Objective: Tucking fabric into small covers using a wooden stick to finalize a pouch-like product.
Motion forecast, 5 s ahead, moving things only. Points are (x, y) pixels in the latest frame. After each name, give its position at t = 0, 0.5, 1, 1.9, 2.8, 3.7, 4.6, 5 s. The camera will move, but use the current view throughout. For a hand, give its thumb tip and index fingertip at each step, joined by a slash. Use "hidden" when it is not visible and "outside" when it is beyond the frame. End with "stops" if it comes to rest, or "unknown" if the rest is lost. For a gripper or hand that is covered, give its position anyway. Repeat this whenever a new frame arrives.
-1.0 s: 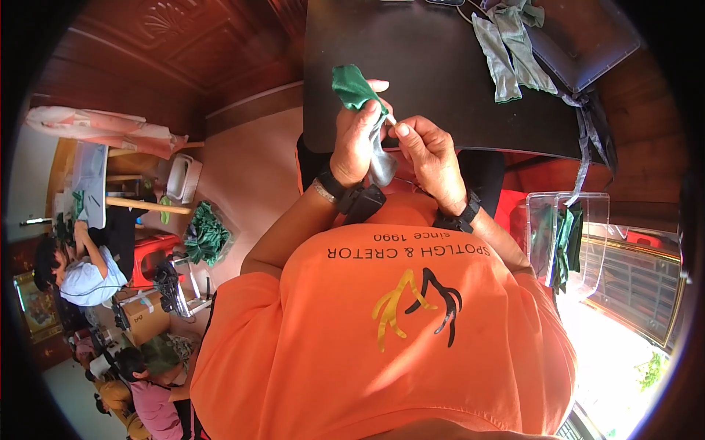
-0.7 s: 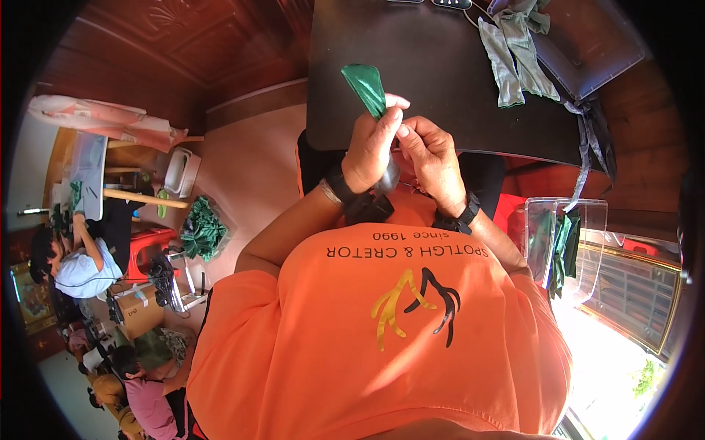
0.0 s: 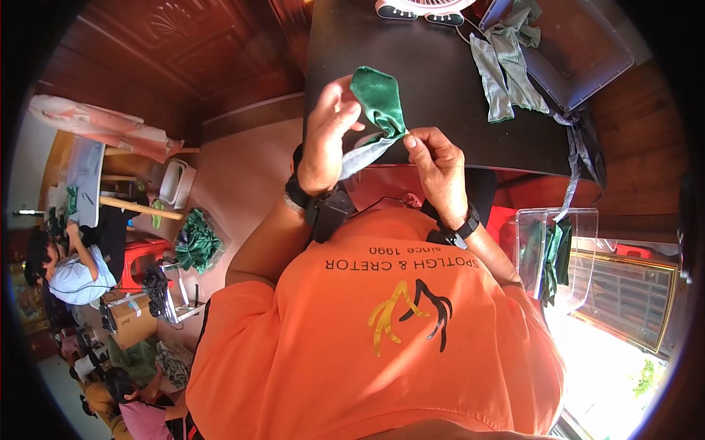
green and grey fabric cover: (384, 119) (380, 123) (383, 125) (397, 133) (388, 138) (376, 132) (362, 115) (395, 134)
thin wooden stick: (405, 133) (397, 138) hidden hidden hidden (408, 142) (467, 107) (432, 100)
left hand: (354, 102)/(367, 84) (344, 101)/(360, 92) (345, 101)/(360, 92) (352, 110)/(367, 102) (366, 112)/(377, 111) (359, 95)/(366, 106) (359, 114)/(360, 109) (382, 136)/(394, 130)
right hand: (407, 140)/(405, 143) (403, 146)/(401, 147) (404, 145)/(397, 156) (414, 152)/(411, 156) (407, 148)/(403, 159) (421, 150)/(423, 147) (457, 132)/(454, 133) (403, 110)/(397, 105)

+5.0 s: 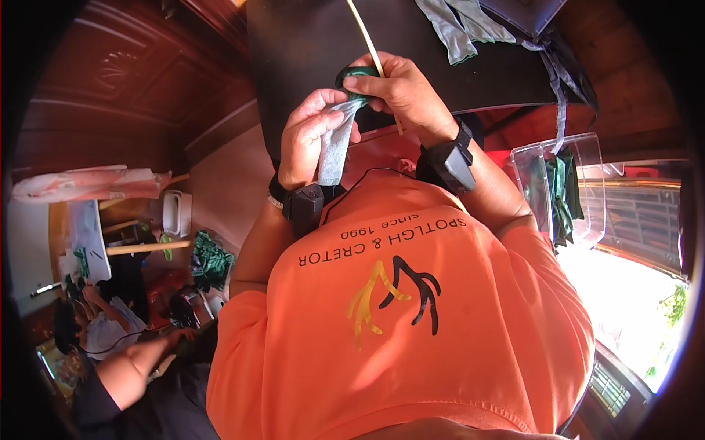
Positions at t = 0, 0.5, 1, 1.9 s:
green and grey fabric cover: (348, 107) (347, 104) (353, 121) (323, 96)
thin wooden stick: (376, 60) (362, 59) (355, 65) (363, 50)
left hand: (335, 113)/(347, 103) (331, 130)/(349, 96) (333, 116)/(344, 116) (316, 96)/(320, 97)
right hand: (348, 79)/(343, 77) (334, 75)/(334, 73) (330, 84)/(332, 86) (349, 67)/(346, 63)

